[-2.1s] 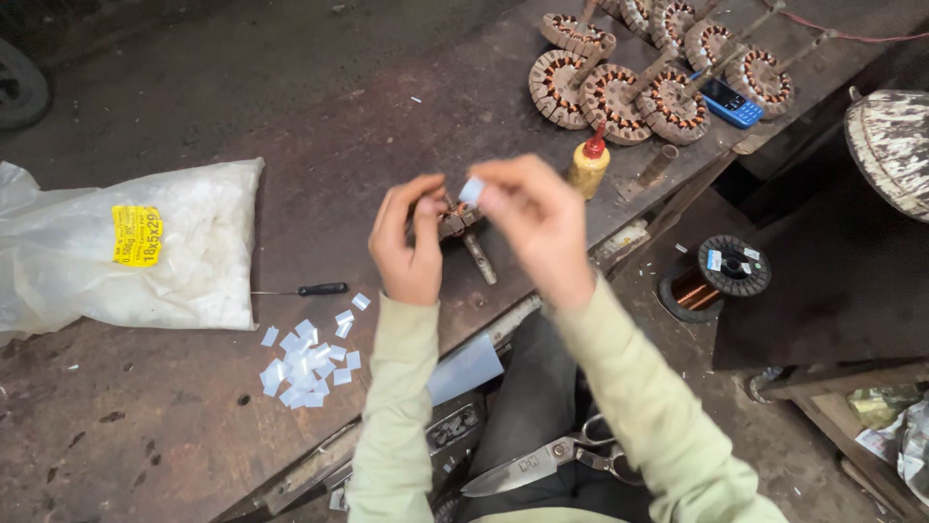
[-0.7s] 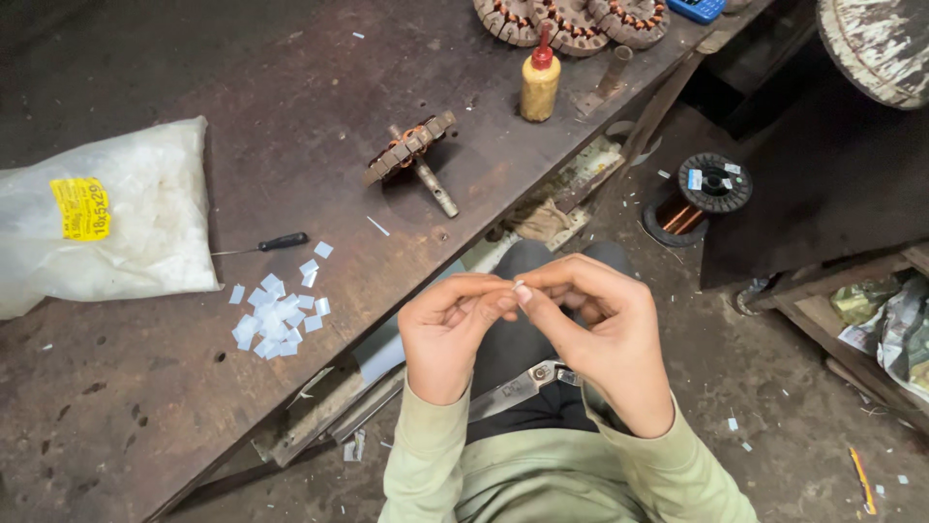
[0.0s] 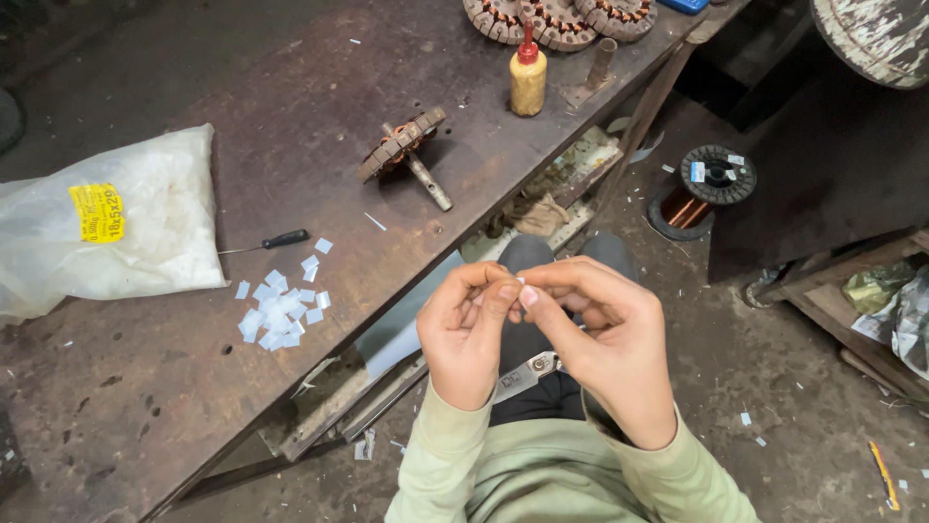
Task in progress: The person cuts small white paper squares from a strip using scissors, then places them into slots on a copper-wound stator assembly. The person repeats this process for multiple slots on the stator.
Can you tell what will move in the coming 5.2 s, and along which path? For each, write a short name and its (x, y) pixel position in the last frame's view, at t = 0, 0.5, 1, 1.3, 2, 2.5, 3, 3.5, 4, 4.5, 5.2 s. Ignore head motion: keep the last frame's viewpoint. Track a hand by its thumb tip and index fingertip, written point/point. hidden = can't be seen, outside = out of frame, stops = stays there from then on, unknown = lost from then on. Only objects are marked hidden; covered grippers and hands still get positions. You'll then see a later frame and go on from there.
small white paper square: (518, 280) (514, 264) (523, 275) (521, 272) (500, 259) (438, 145) (430, 159) (428, 156) (420, 160) hidden hidden
left hand: (509, 286)/(508, 276) (509, 283)/(497, 251) (513, 292)/(513, 274) (511, 287)/(511, 271) (492, 266)/(490, 262) (422, 158)/(391, 123) (415, 175)/(398, 139) (418, 168)/(402, 132) (427, 177)/(400, 135) (424, 174)/(397, 144) (425, 172)/(400, 143)
right hand: (527, 296)/(520, 282) (532, 292)/(532, 260) (534, 282)/(533, 266) (531, 281)/(528, 264) (507, 270)/(502, 242) (454, 153)/(453, 144) (455, 169)/(440, 154) (448, 171)/(434, 152) (444, 173)/(426, 151) (420, 183)/(416, 125) (427, 178)/(431, 132)

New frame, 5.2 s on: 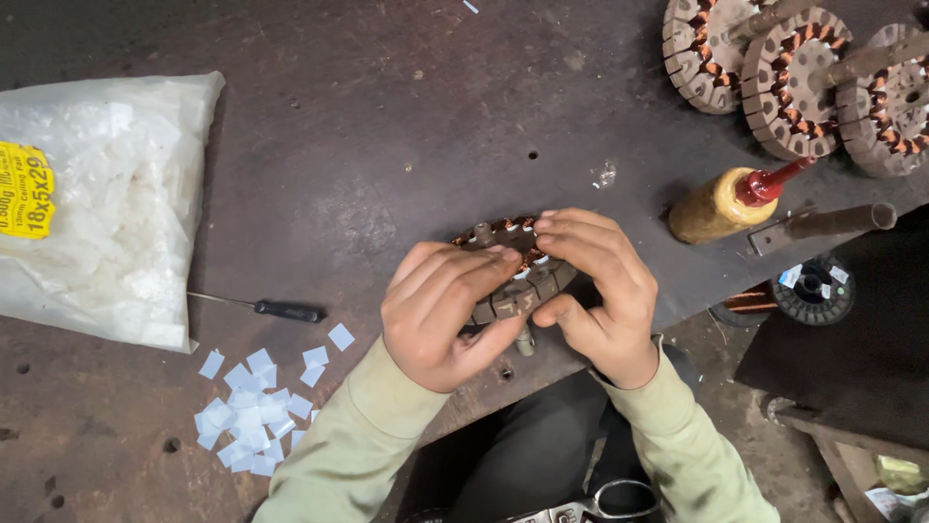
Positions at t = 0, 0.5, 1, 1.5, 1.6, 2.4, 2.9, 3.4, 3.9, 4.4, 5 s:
copper-wound stator with shaft: (511, 279) (510, 279) (497, 281) (506, 268) (509, 265) (511, 244) (482, 249) (445, 285) (463, 346) stops
small white paper square: hidden hidden hidden hidden hidden hidden hidden hidden (465, 253) (476, 272) (516, 255)
left hand: (523, 307)/(505, 265) (531, 320)/(500, 271) (516, 306)/(495, 269) (502, 283)/(494, 240) (504, 282)/(512, 242) (502, 302)/(495, 216) (347, 312)/(345, 291) (419, 402)/(428, 383) (463, 262)/(452, 205) (466, 273)/(476, 233) (519, 259)/(534, 227)
right hand: (523, 318)/(550, 239) (509, 335)/(538, 241) (495, 334)/(530, 238) (516, 291)/(541, 224) (525, 287)/(544, 223) (548, 261)/(589, 176) (533, 369)/(576, 329) (462, 298)/(463, 233) (472, 256)/(463, 233) (491, 272)/(489, 250) (523, 251)/(524, 232)

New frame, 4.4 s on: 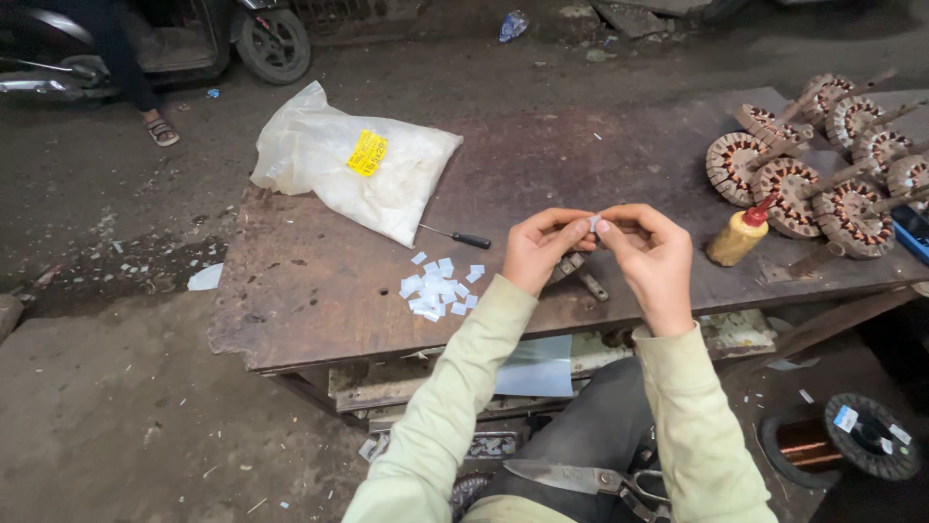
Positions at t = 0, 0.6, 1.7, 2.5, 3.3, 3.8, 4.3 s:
small white paper square: (594, 224) (618, 213) (614, 199) (618, 211) (612, 207) (606, 213) (606, 215)
left hand: (591, 216)/(598, 204) (623, 201)/(631, 195) (621, 181)/(629, 177) (633, 180)/(635, 177) (613, 201)/(620, 188) (604, 205)/(609, 197) (617, 197)/(619, 192)
right hand: (602, 224)/(602, 216) (621, 216)/(622, 211) (614, 201)/(615, 199) (620, 209)/(619, 204) (623, 212)/(626, 208) (616, 218)/(618, 209) (610, 220)/(611, 215)

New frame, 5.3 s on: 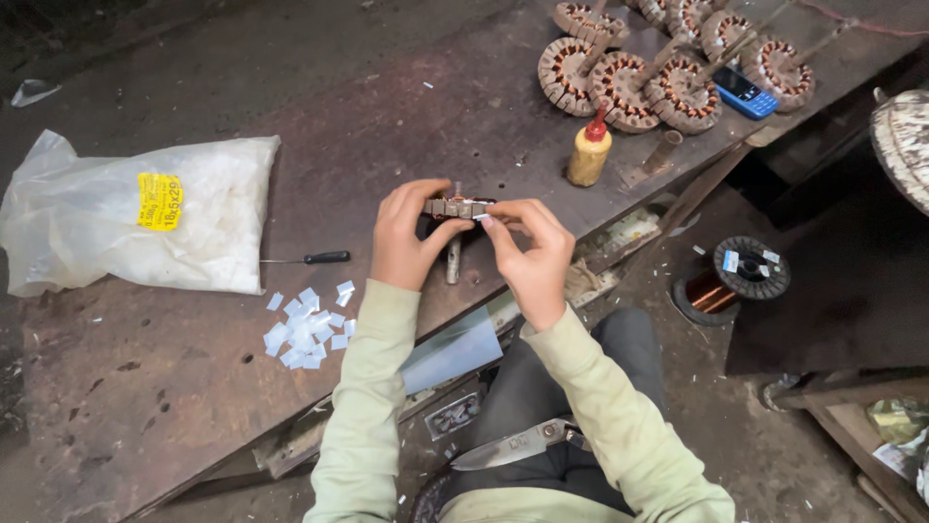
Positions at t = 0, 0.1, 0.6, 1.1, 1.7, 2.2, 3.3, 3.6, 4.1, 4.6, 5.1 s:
copper-wound stator with shaft: (456, 209) (454, 208) (469, 196) (467, 197) (468, 195) (470, 194) (462, 204) stops
left hand: (460, 223)/(437, 187) (462, 223)/(438, 190) (472, 224)/(456, 188) (467, 218)/(458, 189) (472, 214)/(461, 187) (474, 215)/(464, 186) (477, 226)/(452, 193) (478, 229)/(452, 197) (478, 221)/(459, 190) (475, 222)/(456, 196) (466, 227)/(452, 205)
right hand: (489, 217)/(492, 208) (493, 224)/(494, 216) (498, 221)/(495, 214) (503, 219)/(493, 208) (495, 228)/(485, 209) (491, 232)/(479, 212) (472, 233)/(474, 188) (473, 235)/(476, 188) (477, 228)/(482, 184) (540, 211)/(563, 170) (717, 96)/(755, 49)

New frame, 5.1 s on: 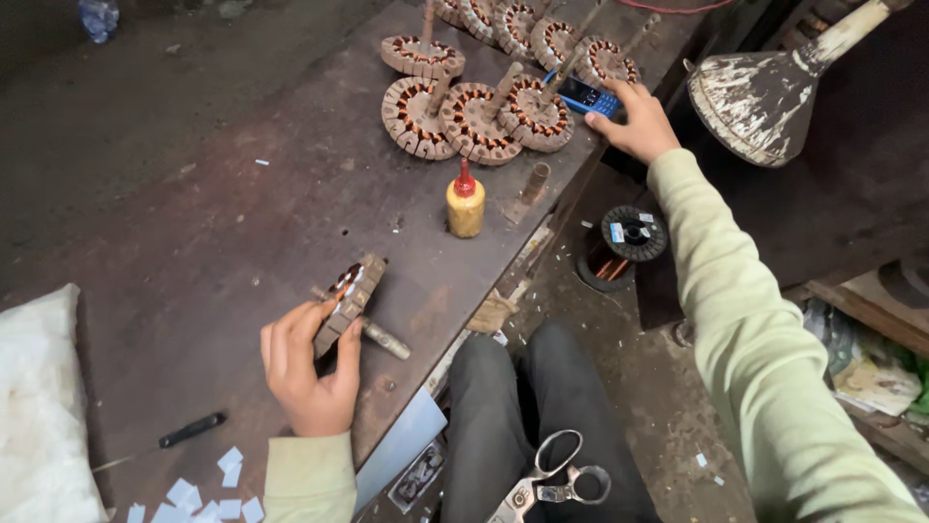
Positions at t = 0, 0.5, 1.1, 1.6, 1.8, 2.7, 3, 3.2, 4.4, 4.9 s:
copper-wound stator with shaft: (348, 305) (348, 307) (349, 306) (350, 306) (348, 304) (343, 306) (343, 301) (340, 304) (326, 297) (326, 297)
blue keypad phone: (584, 96) (580, 95) (589, 100) (619, 141) (573, 181) (434, 251) stops
left hand: (355, 321)/(329, 306) (356, 326)/(328, 309) (359, 325)/(329, 309) (361, 323)/(331, 309) (365, 320)/(328, 307) (348, 322)/(327, 300) (361, 319)/(330, 296) (352, 322)/(329, 295) (328, 423)/(267, 423) (330, 473)/(335, 453)
right hand: (563, 108)/(581, 56) (563, 108)/(579, 70) (577, 122)/(595, 66) (613, 170)/(657, 130) (567, 216)/(612, 174) (440, 274)/(458, 244) (414, 298)/(415, 277) (391, 312)/(379, 297) (380, 337)/(375, 295) (374, 399)/(369, 378)

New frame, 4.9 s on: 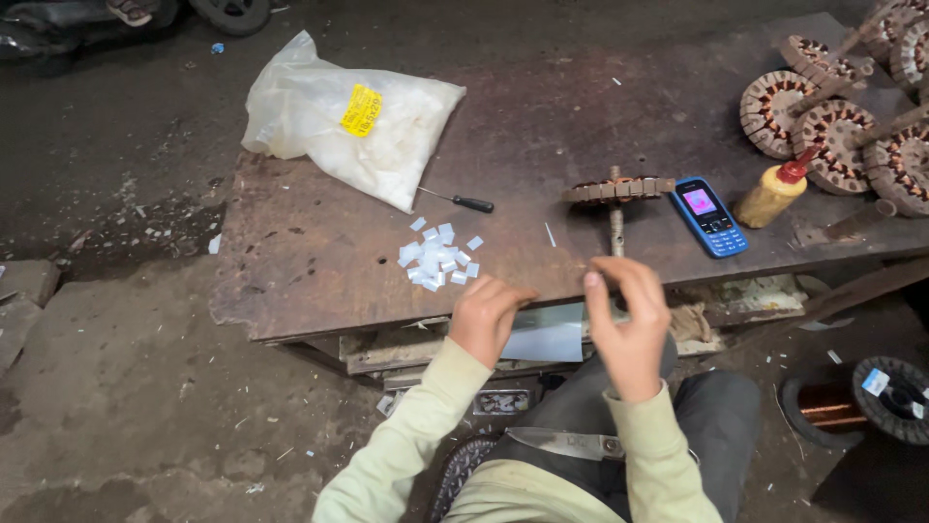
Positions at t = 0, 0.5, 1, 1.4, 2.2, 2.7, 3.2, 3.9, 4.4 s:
small white paper square: hidden (529, 313) (531, 317) (541, 318) (545, 317) (553, 309) (560, 317) (557, 327) (576, 309)
left hand: (515, 307)/(531, 296) (519, 320)/(520, 293) (521, 323)/(525, 313) (528, 325)/(532, 316) (539, 319)/(539, 312) (542, 319)/(545, 295) (547, 326)/(552, 317) (548, 331)/(551, 323) (571, 305)/(567, 297)
right hand: (593, 277)/(601, 262) (540, 322)/(538, 309) (536, 323)/(535, 315) (543, 326)/(541, 318) (549, 332)/(546, 317) (555, 327)/(555, 310) (562, 326)/(562, 314) (563, 337)/(564, 323) (588, 318)/(587, 304)

